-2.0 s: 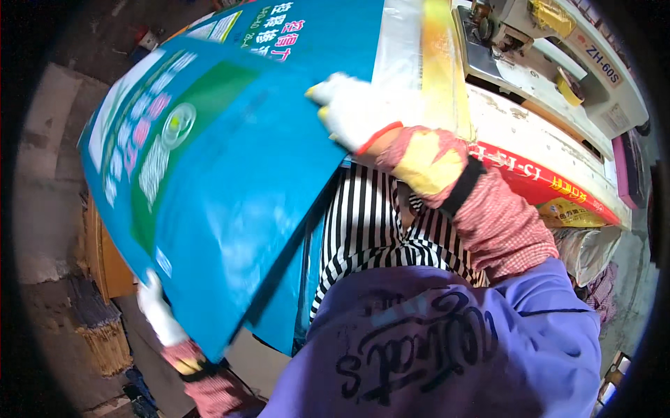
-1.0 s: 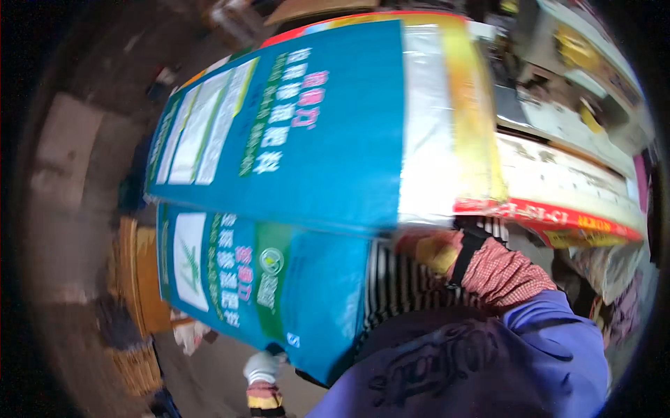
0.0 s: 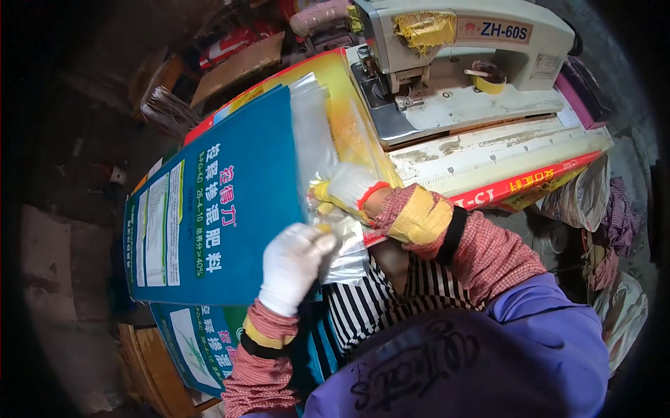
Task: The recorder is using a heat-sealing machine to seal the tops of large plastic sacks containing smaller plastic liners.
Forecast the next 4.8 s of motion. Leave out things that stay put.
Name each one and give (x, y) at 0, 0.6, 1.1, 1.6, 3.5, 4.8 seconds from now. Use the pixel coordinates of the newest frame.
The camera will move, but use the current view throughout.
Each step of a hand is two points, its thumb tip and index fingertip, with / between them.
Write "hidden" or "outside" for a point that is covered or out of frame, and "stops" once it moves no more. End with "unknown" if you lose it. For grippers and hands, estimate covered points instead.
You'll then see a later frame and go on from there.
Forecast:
teal printed plastic sack with clear liner: (218, 207) (209, 202) (221, 212) (221, 228) (289, 225) (354, 233)
left hand: (321, 236)/(311, 226) (243, 204)/(252, 201) (170, 220)/(176, 223) (148, 286)/(149, 290) (267, 5)/(265, 7) (337, 83)/(334, 83)
right hand: (303, 190)/(316, 196) (287, 194)/(296, 191) (346, 180)/(349, 173) (282, 131)/(279, 139) (387, 247)/(392, 222) (438, 243)/(437, 237)

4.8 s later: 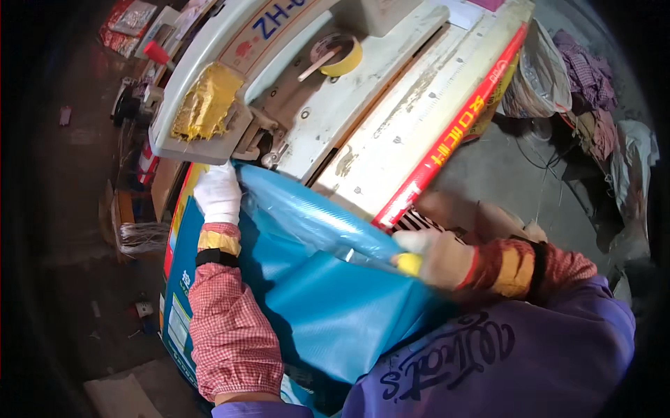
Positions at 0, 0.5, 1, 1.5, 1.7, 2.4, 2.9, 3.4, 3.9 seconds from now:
teal printed plastic sack with clear liner: (312, 295) (303, 288) (294, 279) (300, 280) (300, 284) (293, 285) (257, 261) (228, 251) (226, 266)
left hand: (220, 170)/(219, 170) (227, 168)/(226, 152) (239, 179)/(236, 161) (234, 170)/(234, 157) (230, 169)/(233, 155) (241, 181)/(245, 174) (178, 141)/(174, 132) (360, 296)/(379, 259) (286, 409)/(256, 401)
right hand: (385, 268)/(384, 259) (379, 262)/(380, 253) (380, 266)/(369, 246) (386, 265)/(370, 239) (393, 263)/(373, 238) (388, 255)/(418, 257) (295, 202)/(293, 193) (276, 210)/(267, 208) (288, 194)/(282, 189)

